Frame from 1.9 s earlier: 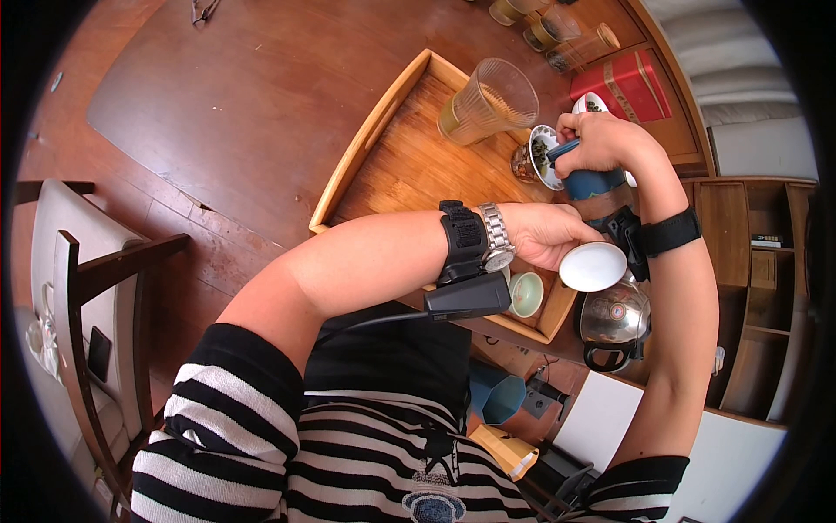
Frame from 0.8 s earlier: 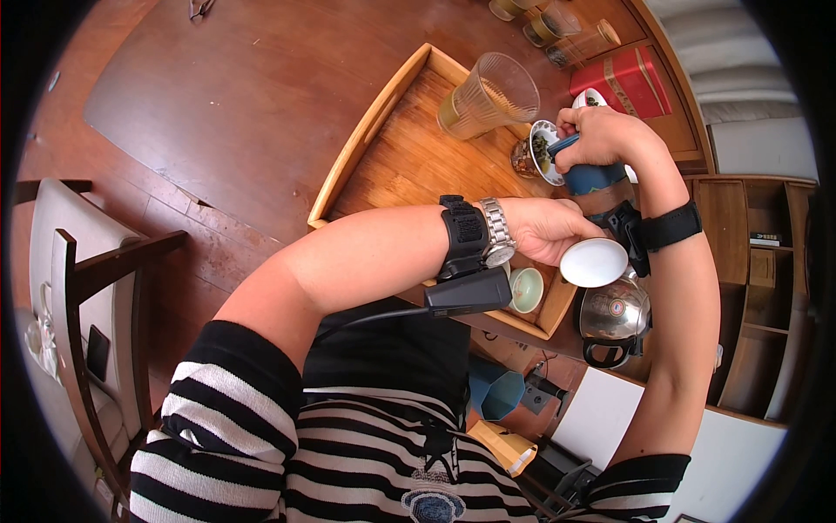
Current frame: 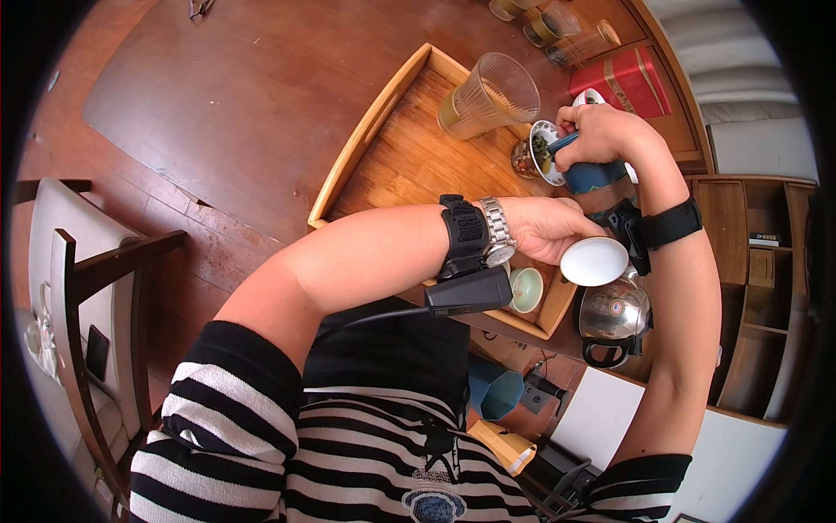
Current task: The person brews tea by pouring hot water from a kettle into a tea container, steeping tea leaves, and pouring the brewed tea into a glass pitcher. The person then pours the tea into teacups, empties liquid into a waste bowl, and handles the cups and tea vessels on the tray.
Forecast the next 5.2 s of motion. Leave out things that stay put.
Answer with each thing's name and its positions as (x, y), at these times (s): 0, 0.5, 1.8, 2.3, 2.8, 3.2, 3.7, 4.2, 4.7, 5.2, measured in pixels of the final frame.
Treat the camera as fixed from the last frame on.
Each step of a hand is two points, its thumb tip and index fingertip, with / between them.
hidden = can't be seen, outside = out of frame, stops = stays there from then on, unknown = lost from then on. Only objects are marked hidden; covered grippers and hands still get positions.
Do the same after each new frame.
blue ceramic teapot: (593, 174) (595, 173) (597, 172) (597, 173) (598, 174) (601, 175) (609, 182) (597, 194) (591, 194) (584, 195)
gaiwan lid with red knob: (593, 261) (594, 261) (594, 260) (594, 260) (593, 259) (591, 259) (587, 258) (583, 248) (582, 220) (581, 162)
right hand: (566, 170)/(569, 136) (566, 169)/(569, 135) (567, 168)/(570, 133) (567, 168)/(571, 132) (567, 166)/(569, 132) (578, 161)/(578, 126) (612, 170)/(624, 142) (596, 195)/(622, 177) (589, 201)/(619, 182) (590, 207)/(620, 190)

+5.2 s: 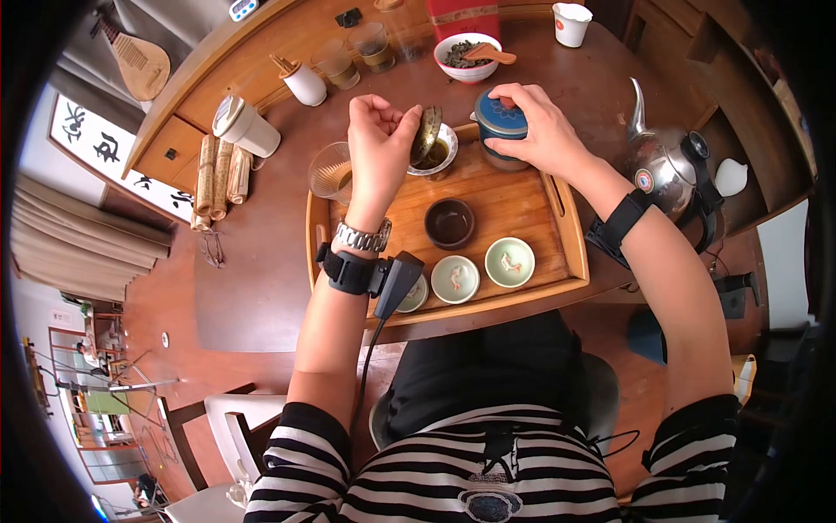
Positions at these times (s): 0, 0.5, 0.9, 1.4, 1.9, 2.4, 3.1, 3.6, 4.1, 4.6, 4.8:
blue ceramic teapot: (503, 128) (500, 129) (510, 127) (537, 117) stops
gaiwan lid with red knob: (426, 136) (437, 148) (424, 148) (424, 148) (420, 147) (421, 149) (424, 148) (395, 138) (346, 140) (338, 142) (337, 144)
patterned gaiwan bowl: (434, 152) (434, 152) (434, 152) (434, 152) (434, 152) (434, 152) (431, 150) (406, 137) (361, 138) (354, 140) (352, 143)
left hand: (416, 109)/(389, 104) (439, 130)/(409, 116) (371, 122)/(336, 122) (305, 151)/(290, 159) (302, 156)/(304, 162) (299, 155)/(309, 162) (304, 155)/(311, 162) (307, 153)/(313, 162) (300, 157)/(314, 161) (290, 162)/(318, 164) (289, 163)/(318, 165)
right hand: (494, 141)/(496, 96) (493, 141)/(497, 97) (493, 142)/(493, 95) (412, 148)/(411, 123) (416, 141)/(419, 128) (420, 143)/(421, 132) (419, 174)/(424, 134) (397, 164)/(392, 123) (359, 157)/(336, 126) (356, 153)/(319, 129) (357, 152)/(316, 134)

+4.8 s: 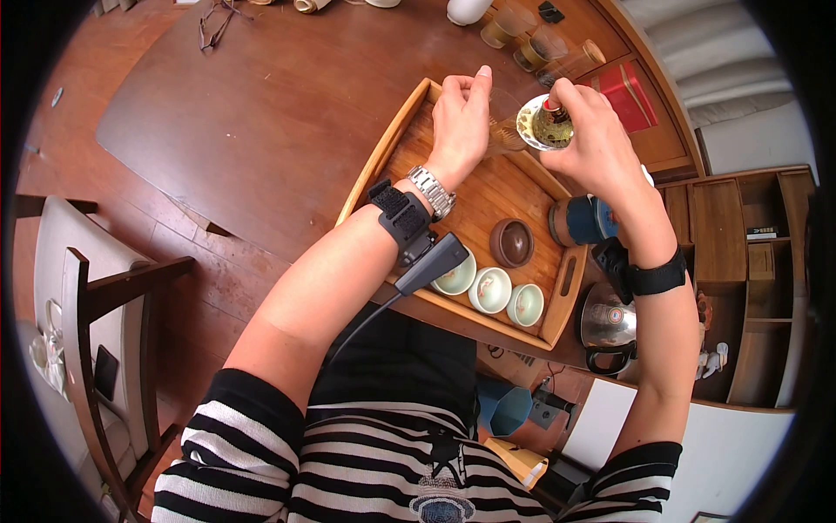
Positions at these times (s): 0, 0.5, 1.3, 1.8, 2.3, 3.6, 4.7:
gaiwan lid with red knob: (551, 123) (545, 122) (537, 120) (536, 120) (567, 146) (545, 169) (549, 174)
patterned gaiwan bowl: (541, 127) (535, 126) (527, 126) (525, 127) (560, 147) (540, 169) (544, 178)
left hand: (487, 68)/(475, 89) (480, 65)/(475, 87) (468, 63)/(467, 81) (466, 62)/(467, 81) (466, 61)/(466, 81) (468, 58)/(471, 81) (497, 157)/(478, 97)
right hand: (552, 145)/(556, 100) (550, 143)/(543, 93) (548, 137)/(523, 91) (549, 136)/(522, 93) (549, 160)/(582, 140) (519, 185)/(558, 165) (566, 282)/(582, 278)

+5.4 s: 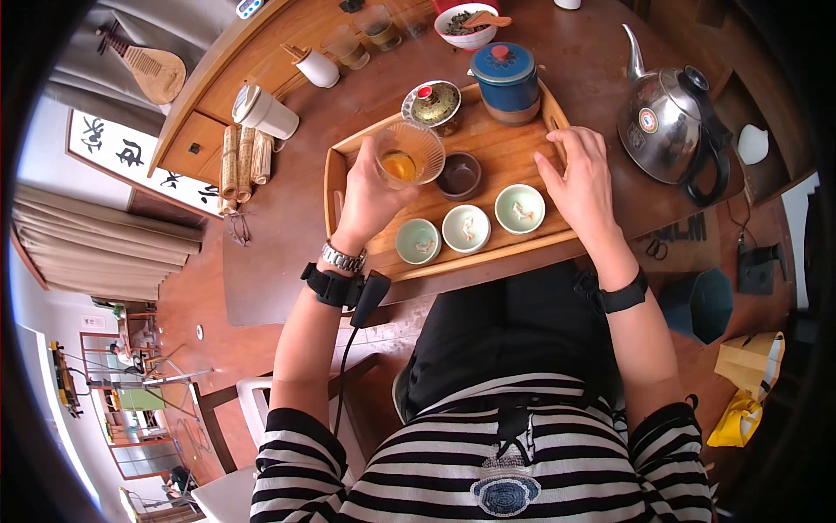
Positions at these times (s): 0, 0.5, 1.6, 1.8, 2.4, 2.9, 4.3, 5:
ribbed glass pitcher: (406, 156) (421, 160) (427, 160) (428, 160) (408, 145) (366, 144) stops
dark brown clay cup: (458, 177) (458, 177) (458, 177) (458, 177) (458, 177) (458, 177) (427, 205) (421, 222)
left hand: (416, 184)/(393, 138) (417, 190)/(403, 133) (414, 186)/(410, 133) (413, 186)/(412, 133) (417, 178)/(398, 133) (392, 157)/(363, 127) (326, 152)/(333, 129) (312, 154)/(333, 138)

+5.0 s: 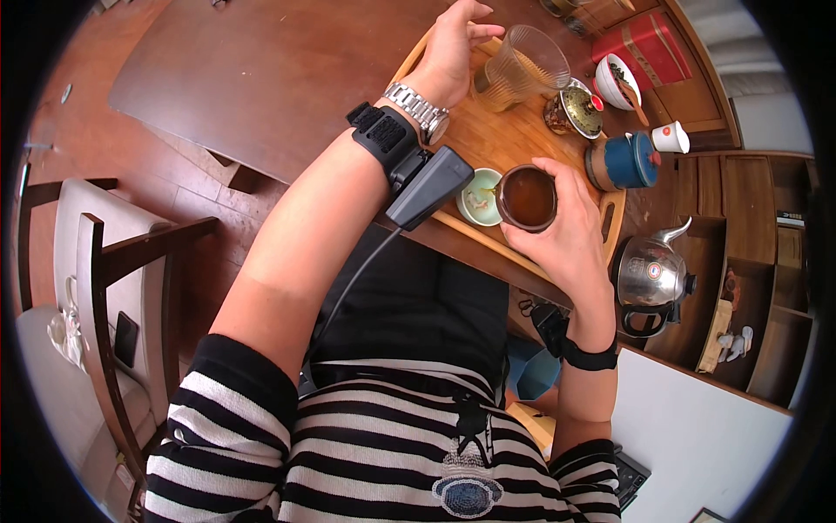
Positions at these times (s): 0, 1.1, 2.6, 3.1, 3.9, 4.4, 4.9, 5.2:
dark brown clay cup: (526, 197) (536, 198) (555, 230) (577, 228) (591, 252) (585, 245) (600, 214) (566, 175)
left hand: (466, 5)/(485, 16) (468, 4)/(489, 18) (468, 6)/(485, 16) (468, 6)/(486, 16) (469, 7)/(486, 18) (486, 21)/(494, 21) (524, 66)/(522, 32) (537, 91)/(525, 37)
right hand: (515, 221)/(541, 165) (513, 225)/(540, 169) (548, 250)/(565, 197) (557, 252)/(585, 197) (585, 276)/(601, 224) (592, 264)/(583, 225) (579, 228)/(614, 189) (548, 190)/(580, 158)

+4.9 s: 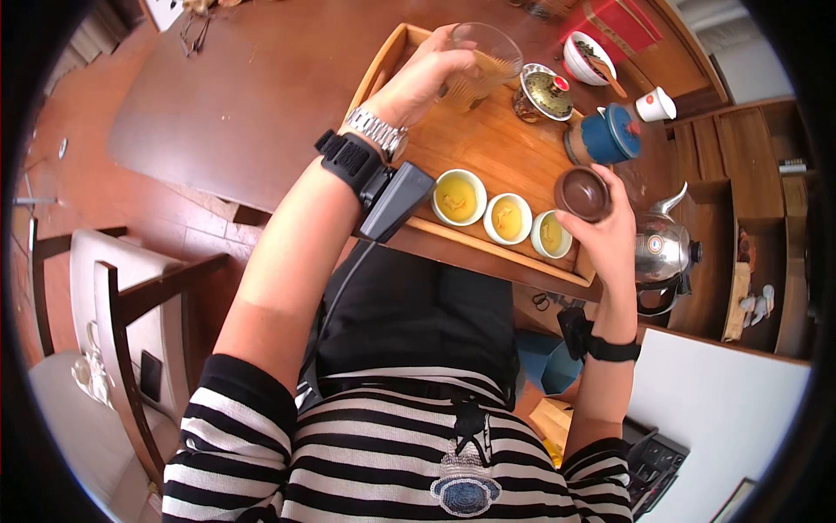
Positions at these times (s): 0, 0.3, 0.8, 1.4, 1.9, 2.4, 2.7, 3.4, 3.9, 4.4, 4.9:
ribbed glass pitcher: (477, 64) (477, 64) (467, 61) (505, 67) (528, 136) (538, 140) (553, 151) (470, 48) (456, 44) stops
dark brown clay cup: (583, 195) (543, 162) (528, 164) (528, 164) (528, 164) (528, 164) (528, 164) (528, 164) (528, 164) (528, 162) (534, 160)
left hand: (472, 63)/(469, 29) (492, 85)/(474, 34) (480, 97)/(467, 39) (501, 103)/(505, 42) (498, 150)/(545, 107) (503, 135)/(561, 114) (531, 129)/(577, 131) (478, 81)/(463, 25) (476, 72)/(447, 26) outside/(394, 8) outside/(412, 19)
right hand: (562, 213)/(593, 167) (526, 180)/(556, 143) (520, 188)/(551, 150) (591, 221)/(616, 211) (590, 223)/(617, 212) (589, 223)/(616, 212) (589, 223)/(616, 212) (590, 223)/(615, 211) (597, 217)/(622, 207) (512, 175)/(554, 143) (516, 172)/(552, 142)

